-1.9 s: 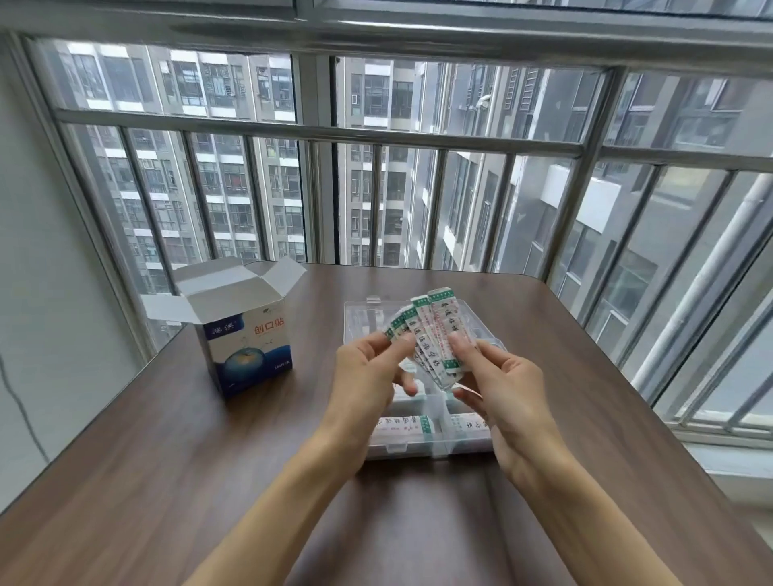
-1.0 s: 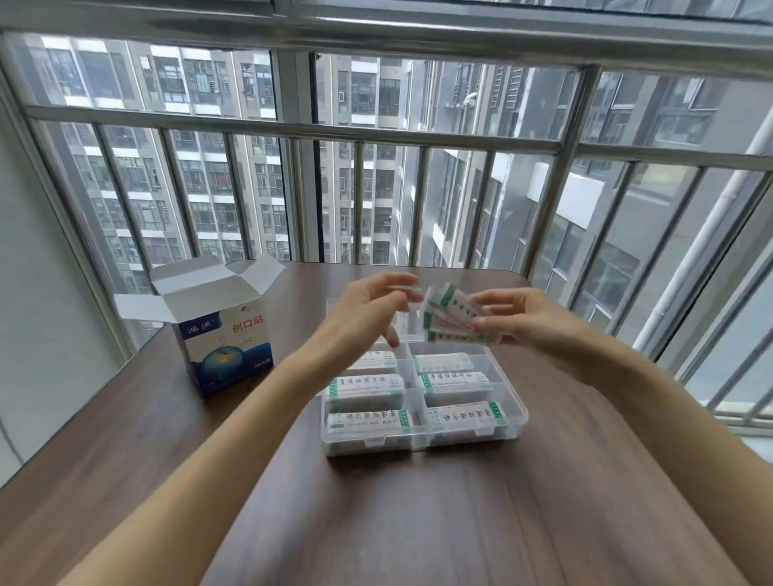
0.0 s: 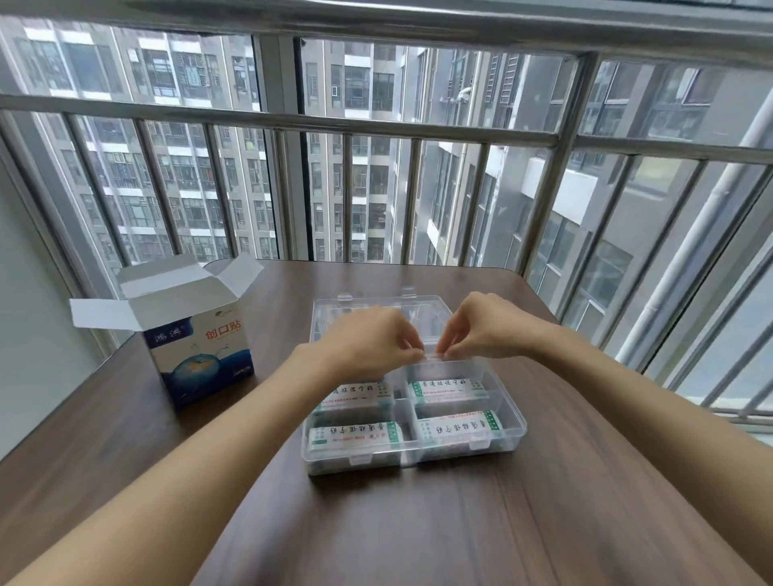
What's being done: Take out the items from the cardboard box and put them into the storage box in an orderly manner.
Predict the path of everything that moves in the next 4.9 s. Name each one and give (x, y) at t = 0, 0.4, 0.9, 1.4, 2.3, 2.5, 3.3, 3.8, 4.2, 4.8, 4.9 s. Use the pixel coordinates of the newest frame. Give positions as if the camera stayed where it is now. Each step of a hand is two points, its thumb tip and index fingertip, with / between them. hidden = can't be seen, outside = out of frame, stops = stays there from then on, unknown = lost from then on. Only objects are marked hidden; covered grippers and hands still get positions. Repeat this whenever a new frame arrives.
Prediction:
blue and white cardboard bandage box: (194, 340) (194, 340) (194, 340) (194, 340) (194, 340) (194, 340) (187, 320) (167, 341) (146, 334) (166, 362) (167, 360)
bunch of green and white bandages: hidden hidden hidden hidden hidden hidden hidden hidden hidden (167, 307) (171, 291)
left hand: (429, 350)/(428, 349) (424, 354)/(423, 352) (421, 352)/(416, 351) (421, 351)/(420, 356) (415, 355)/(418, 359) (412, 322)/(415, 322) (148, 307)/(112, 271) (147, 325)/(108, 299) (120, 313)/(83, 291) (105, 332)/(80, 299) (108, 324)/(73, 297)
right hand: (440, 358)/(433, 355) (471, 346)/(479, 346) (473, 349)/(483, 359) (443, 354)/(441, 354) (447, 352)/(448, 355) (445, 315)/(447, 319) (240, 361)/(237, 366) (203, 378)/(194, 343) (181, 349)/(178, 344) (170, 294)/(174, 291) (180, 284)/(179, 286)

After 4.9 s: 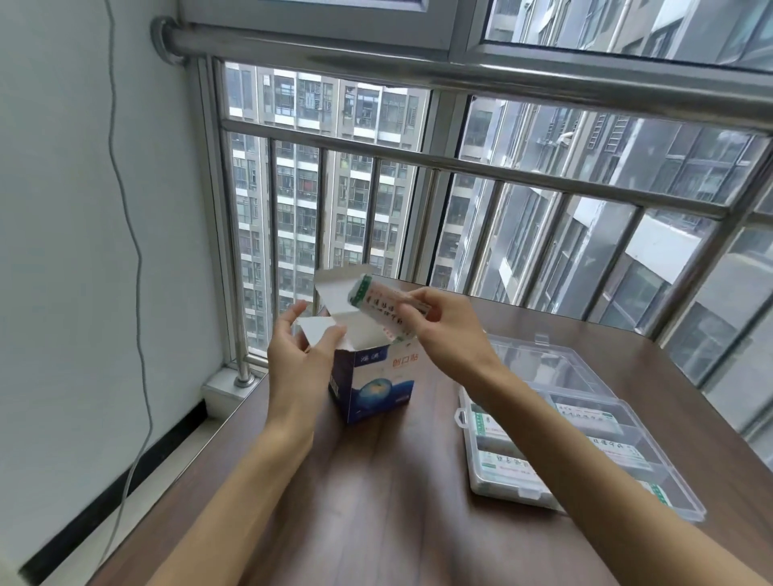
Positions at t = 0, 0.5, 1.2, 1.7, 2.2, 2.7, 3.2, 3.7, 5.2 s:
blue and white cardboard bandage box: (370, 360) (415, 360) stops
bunch of green and white bandages: (386, 304) (451, 316) (517, 367) (518, 375) (539, 365) (524, 378) (498, 397) (501, 402) hidden
green and white wrapped bandages: hidden hidden (501, 376) (494, 374) (483, 366) (460, 358) (456, 359) (455, 362) (505, 401)
left hand: (338, 322)/(310, 295) (462, 298)/(467, 305) (511, 367)/(510, 366) (501, 370)/(512, 371) (473, 348)/(488, 360) (447, 340)/(461, 349) (445, 339)/(459, 348) (446, 344)/(457, 352) (472, 384)/(488, 391)
right hand: (398, 301)/(390, 301) (460, 323)/(441, 322) (522, 371)/(513, 371) (519, 378)/(515, 370) (542, 374)/(537, 355) (526, 381)/(514, 367) (499, 386)/(488, 383) (487, 392)/(490, 382) (502, 394)/(496, 385)

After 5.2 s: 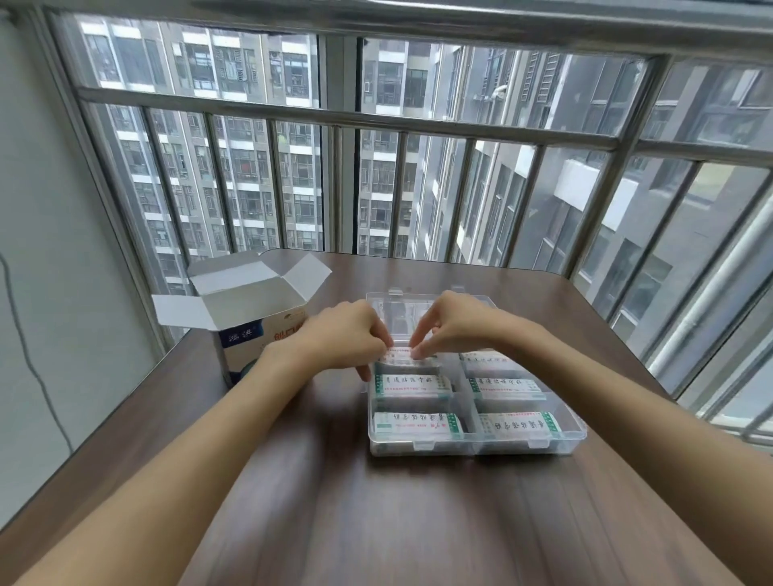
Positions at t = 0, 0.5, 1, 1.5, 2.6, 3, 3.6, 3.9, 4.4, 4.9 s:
bunch of green and white bandages: hidden hidden hidden hidden hidden (286, 293) (345, 240) (434, 293) (462, 339) (485, 345)
left hand: (375, 346)/(395, 350) (377, 344)/(394, 354) (362, 289)/(372, 283) (211, 302)/(211, 284) (234, 321)/(217, 281) (218, 293)/(228, 271) (228, 230)/(193, 212) (356, 255)/(391, 304) (391, 353)/(408, 342) (413, 408)/(420, 409)
right hand: (405, 351)/(403, 343) (433, 342)/(446, 353) (415, 282)/(427, 295) (292, 321)/(295, 315) (290, 332)/(284, 340) (294, 302)/(293, 312) (332, 260)/(322, 262) (426, 301)/(416, 304) (449, 346)/(444, 347) (471, 359)/(465, 357)

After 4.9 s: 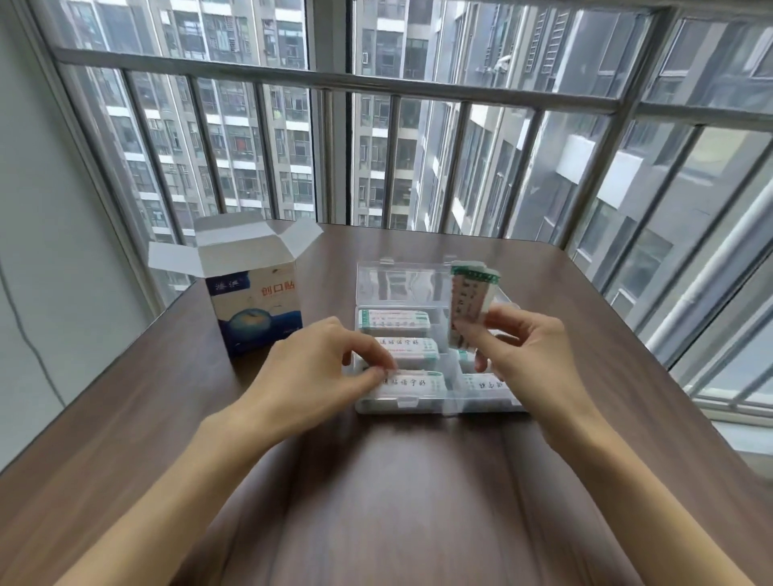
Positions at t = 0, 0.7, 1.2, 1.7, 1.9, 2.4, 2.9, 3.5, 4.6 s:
blue and white cardboard bandage box: (251, 296) (251, 296) (251, 296) (251, 296) (251, 296) (251, 296) (251, 296) (240, 286) (280, 303)
bunch of green and white bandages: (469, 304) (418, 343) (402, 346) (398, 384) (402, 386) (404, 385) (397, 384) stops
left hand: (396, 368)/(403, 368) (398, 301)/(403, 309) (396, 320)/(396, 328) (383, 364)/(391, 365) (402, 372)/(401, 372) (394, 369)/(394, 365) (343, 272)/(344, 294) (188, 247)/(185, 255) (255, 288)/(278, 268)
right hand: (455, 318)/(448, 316) (425, 365)/(420, 340) (422, 347)/(418, 331) (409, 372)/(414, 368) (408, 369)/(410, 368) (434, 372)/(460, 372) (398, 304)/(410, 305) (272, 300)/(275, 302) (296, 332)/(293, 341)

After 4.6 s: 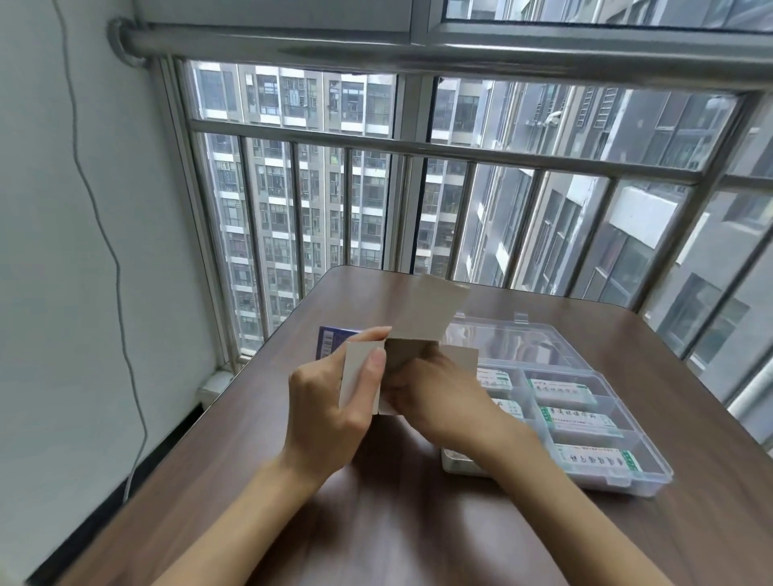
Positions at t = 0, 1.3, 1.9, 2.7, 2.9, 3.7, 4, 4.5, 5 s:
blue and white cardboard bandage box: (384, 356) (350, 347) (348, 367) stops
bunch of green and white bandages: hidden (339, 322) (347, 321) (368, 278) (422, 272) (608, 369) (597, 377) (613, 406) (595, 454)
left hand: (373, 344)/(388, 326) (306, 302)/(323, 307) (354, 322)/(353, 319) (256, 198)/(293, 245) (351, 238)/(390, 314) (565, 320)/(579, 383) (568, 368)/(577, 367) (601, 394)/(596, 385) (599, 439)/(582, 439)
right hand: (388, 382)/(381, 389) (347, 349)/(345, 361) (341, 341)/(340, 339) (371, 286)/(365, 266) (433, 283)/(422, 269) (628, 362)/(610, 340) (645, 363)/(593, 329) (612, 415)/(602, 388) (602, 452)/(603, 454)

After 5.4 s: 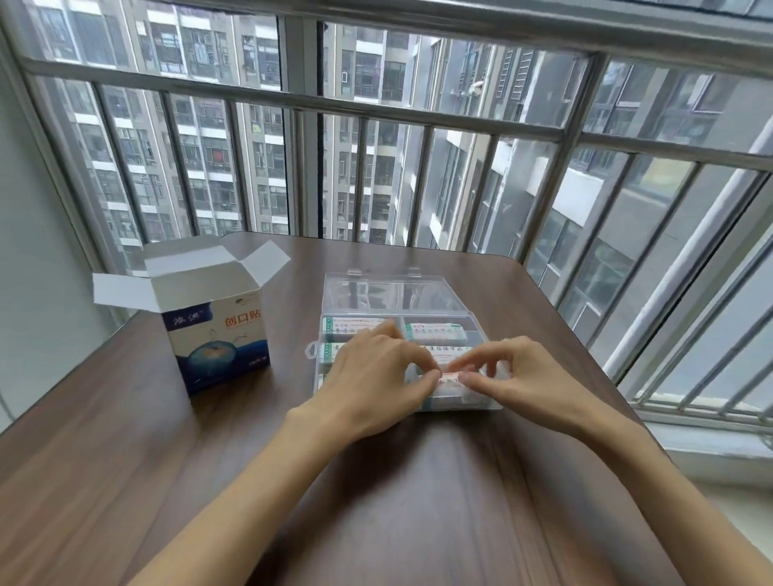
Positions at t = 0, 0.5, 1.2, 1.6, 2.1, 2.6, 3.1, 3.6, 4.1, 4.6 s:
bunch of green and white bandages: (449, 383) (459, 379) (461, 376) (459, 373) (467, 378) (460, 379) (462, 376) (455, 373) (454, 385) (454, 384)
left hand: (446, 366)/(449, 358) (446, 370)/(451, 371) (430, 400)/(453, 379) (441, 378)/(449, 387) (465, 370)/(454, 366) (442, 369)/(447, 366) (436, 370)/(444, 380) (447, 369)/(440, 361) (450, 398)/(446, 373) (446, 400)/(447, 369)
right hand: (457, 376)/(442, 372) (477, 382)/(471, 387) (481, 400)/(486, 393) (489, 376)/(486, 380) (477, 356)/(484, 372) (479, 372)/(481, 375) (485, 387)/(487, 391) (474, 361)/(478, 364) (479, 371)/(483, 377) (475, 379)/(499, 385)

